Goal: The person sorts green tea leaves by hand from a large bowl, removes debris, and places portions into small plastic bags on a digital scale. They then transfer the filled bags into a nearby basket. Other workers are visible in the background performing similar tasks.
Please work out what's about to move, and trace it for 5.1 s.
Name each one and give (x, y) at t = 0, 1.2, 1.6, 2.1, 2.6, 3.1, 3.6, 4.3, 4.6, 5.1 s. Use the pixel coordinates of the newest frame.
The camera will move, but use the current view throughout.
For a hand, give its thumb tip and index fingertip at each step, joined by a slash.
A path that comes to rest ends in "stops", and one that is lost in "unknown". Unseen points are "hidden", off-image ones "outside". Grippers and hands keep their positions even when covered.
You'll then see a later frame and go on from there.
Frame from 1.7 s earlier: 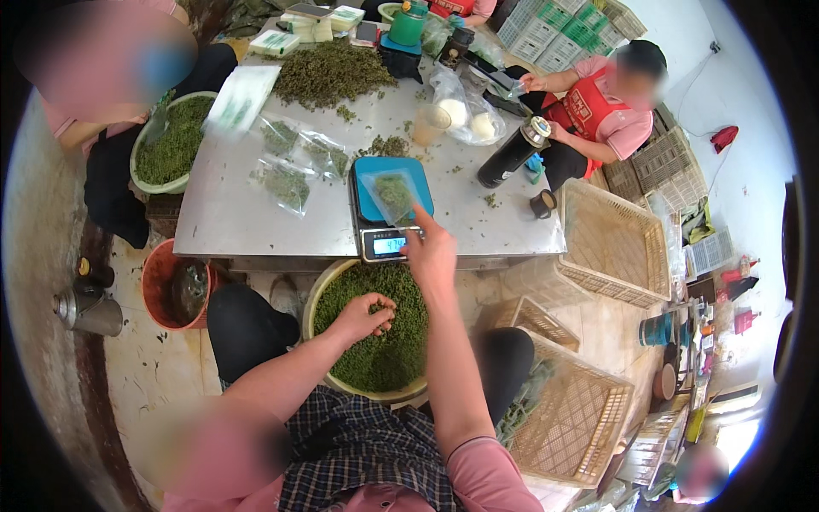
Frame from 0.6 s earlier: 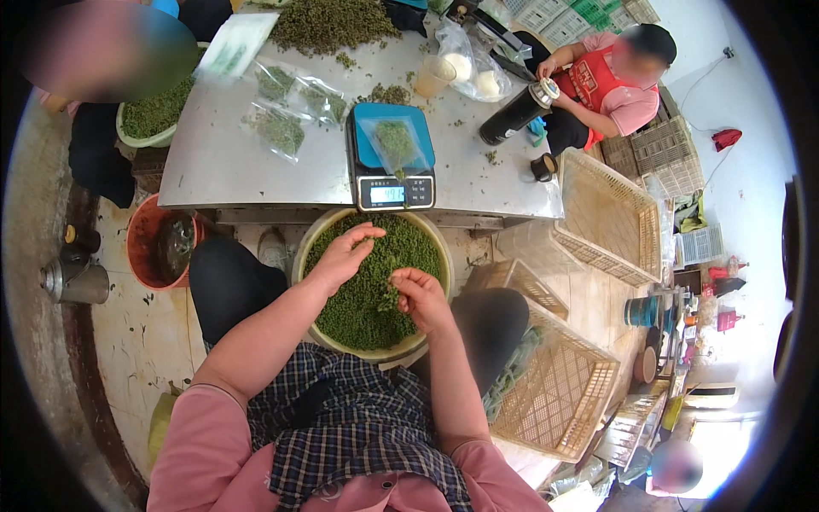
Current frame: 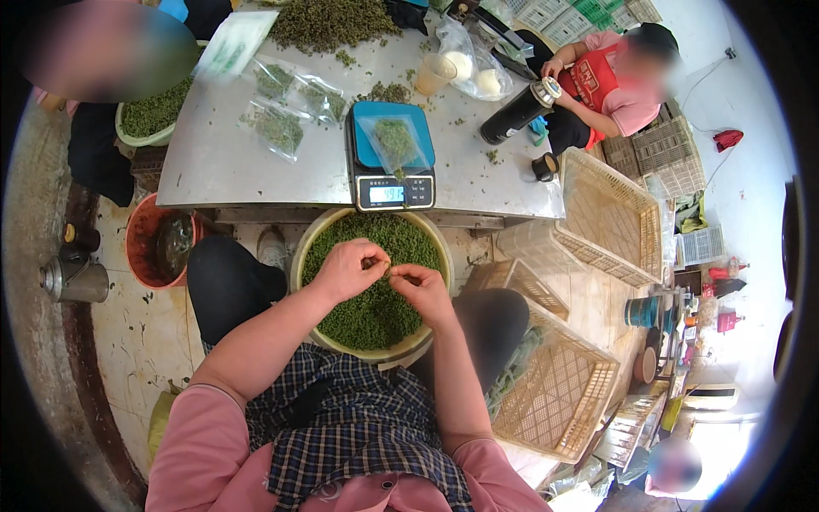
pinch of green sprigs: (388, 273) (392, 225) (387, 244) (374, 260) (374, 256) (387, 269) (381, 236) hidden hidden hidden
left hand: (384, 266)/(383, 262) (377, 236)/(378, 227) (382, 247)/(379, 243) (389, 265)/(388, 265) (385, 254)/(384, 253) (388, 258)/(385, 259) (347, 216)/(375, 225) (354, 218)/(379, 219) (355, 220)/(383, 230) (361, 231)/(374, 235)
right hand: (393, 277)/(391, 273) (400, 226)/(401, 219) (394, 247)/(395, 238) (415, 197)/(419, 191) (415, 226)/(417, 209) (392, 270)/(393, 263) (389, 236)/(392, 228) (416, 165)/(419, 162) (421, 177)/(420, 164) (420, 216)/(425, 211)

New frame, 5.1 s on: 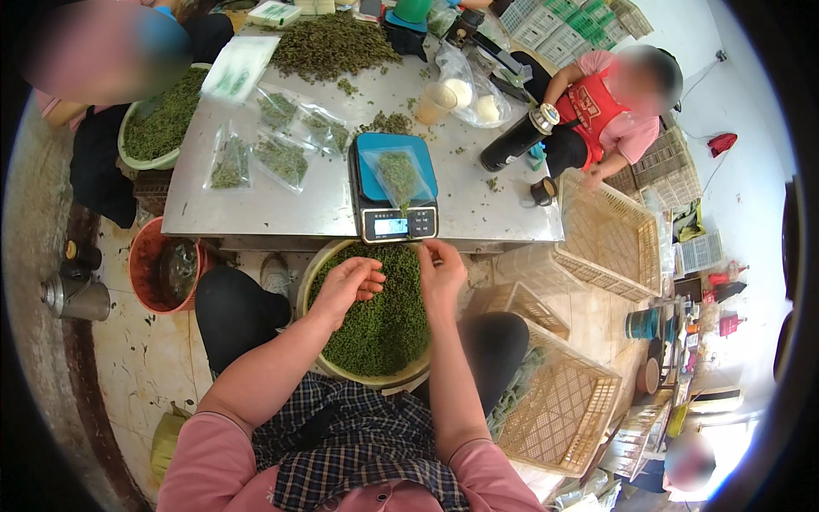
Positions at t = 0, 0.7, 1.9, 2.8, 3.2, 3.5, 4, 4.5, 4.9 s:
small clear bag of green leaves: (397, 175) (397, 175) (391, 318) (540, 369) (491, 418) (538, 378) (530, 355) hidden hidden
left hand: (366, 263)/(379, 266) (373, 270)/(380, 267) (394, 332)/(394, 297) (453, 355)/(478, 322) (412, 339)/(418, 329) (381, 330)/(386, 321) (374, 329)/(379, 322) (378, 305)/(382, 295) (203, 145)/(188, 138)
right hand: (424, 246)/(429, 242) (394, 245)/(398, 235) (388, 338)/(387, 310) (535, 390)/(542, 385) (502, 421)/(501, 423) (534, 379)/(544, 380) (535, 359)/(533, 360) (526, 350)/(523, 353) (534, 319)/(533, 314)

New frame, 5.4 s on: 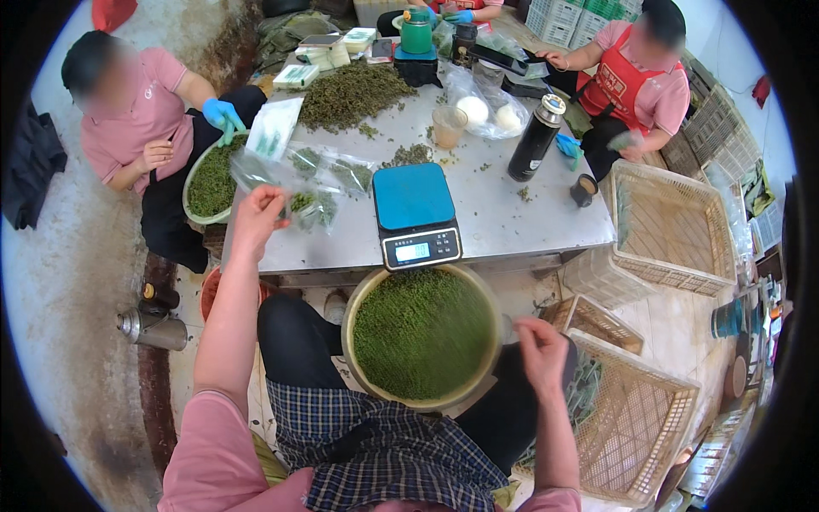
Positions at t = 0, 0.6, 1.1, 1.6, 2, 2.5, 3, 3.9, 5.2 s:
small clear bag of green leaves: (260, 175) (422, 207) (415, 209) stops
left hand: (284, 196)/(285, 195) (407, 224)/(410, 216) (397, 295)/(403, 288) (421, 316)/(428, 323) (419, 309)/(427, 316) (417, 308)/(428, 317) (416, 306)/(429, 315) (408, 299)/(431, 311) (405, 305)/(408, 278)
right hand: (521, 329)/(519, 323) (413, 372)/(426, 373) (413, 361)/(418, 354) (428, 332)/(430, 322) (445, 241)/(452, 227) (452, 273)/(456, 266) (455, 265)/(456, 258) (443, 314)/(433, 310) (454, 264)/(449, 250)

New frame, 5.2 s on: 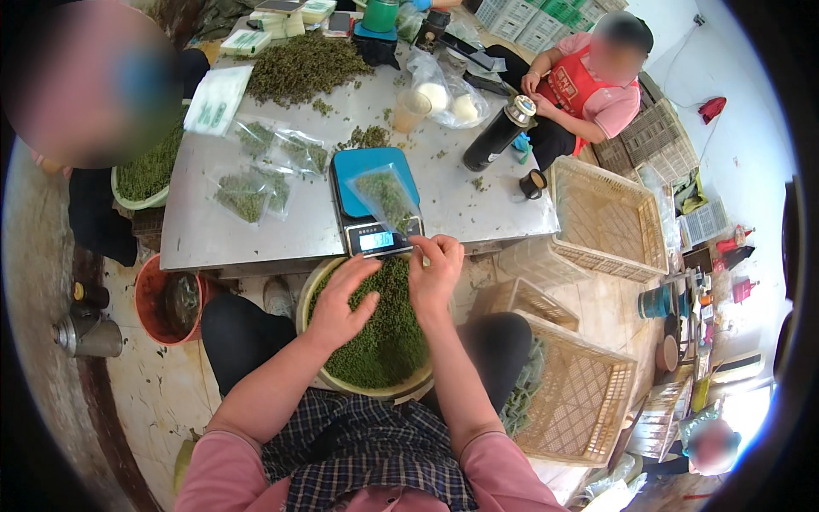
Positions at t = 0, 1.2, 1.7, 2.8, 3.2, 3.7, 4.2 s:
small clear bag of green leaves: (385, 196) (386, 196) (387, 190) (453, 358) (576, 348) hidden hidden
small clear bag of green leaves: hidden hidden hidden (369, 237) (369, 237) (291, 213) (364, 165)
left hand: (376, 297)/(378, 268) (369, 281)/(373, 273) (360, 280)/(347, 241) (453, 362)/(462, 319) (419, 317)/(428, 292) (246, 216)/(243, 214) (345, 170)/(343, 166)
right hand: (420, 253)/(417, 239) (402, 284)/(404, 278) (395, 226)/(394, 216) (480, 372)/(494, 348) (579, 364)/(577, 363) (547, 359)/(549, 358) (445, 324)/(444, 311)

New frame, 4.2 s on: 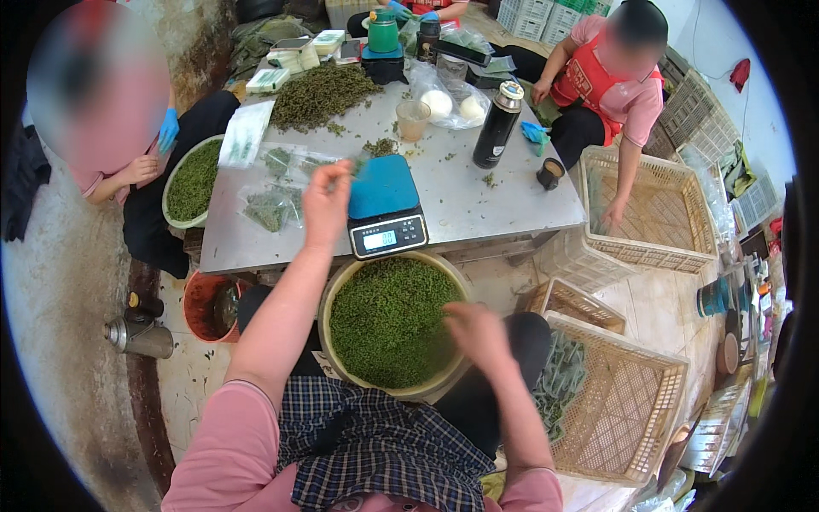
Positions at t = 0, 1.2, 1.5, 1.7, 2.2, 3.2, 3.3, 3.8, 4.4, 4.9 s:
small clear bag of green leaves: (351, 170) (375, 198) (375, 198) (375, 198) (375, 198) (359, 284) (367, 292) (371, 312) (607, 345) (574, 360)
left hand: (343, 178)/(342, 175) (365, 279)/(368, 275) (357, 274)/(360, 269) (349, 271)/(353, 266) (354, 273)/(358, 269) (378, 304)/(368, 271) (387, 315)/(381, 282) (390, 322)/(388, 297) (380, 298)/(388, 279) (361, 303)/(364, 292)
right hand: (454, 321)/(453, 309) (413, 315)/(407, 310) (425, 219)/(414, 221) (408, 300)/(411, 296) (398, 359)/(403, 356) (364, 299)/(369, 284) (372, 314)/(381, 295) (383, 329)/(389, 313) (611, 358)/(613, 353) (588, 360)/(588, 363)

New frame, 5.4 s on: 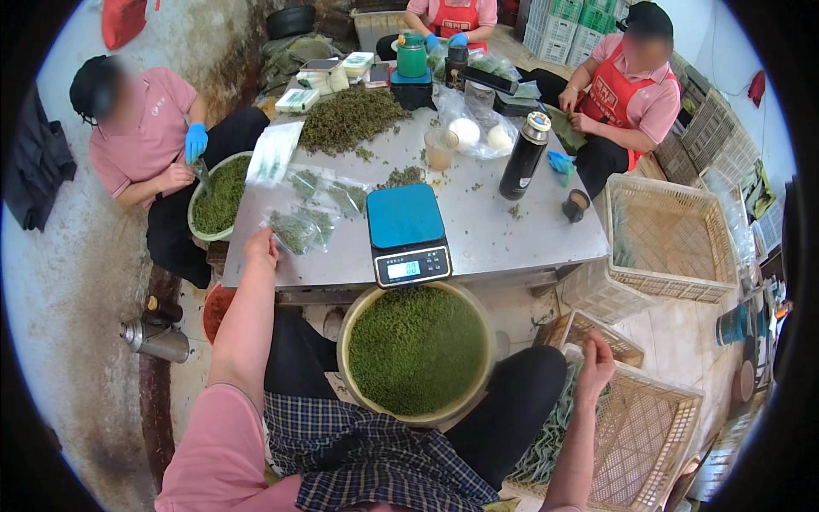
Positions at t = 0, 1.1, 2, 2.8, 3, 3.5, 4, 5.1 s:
small clear bag of green leaves: (289, 233) (407, 225) stops
left hand: (267, 227)/(267, 230) (387, 324)/(391, 318) (396, 331)/(400, 320) (393, 327)/(398, 319) (404, 338)/(409, 331) (409, 341)/(411, 335) (412, 342)/(412, 335) (401, 333)/(405, 325)
right hand: (590, 343)/(589, 336) (399, 387)/(411, 382) (456, 282)/(440, 275) (403, 397)/(415, 393) (409, 378)/(416, 373) (420, 343)/(426, 336) (420, 242)/(429, 230) (421, 354)/(426, 350)

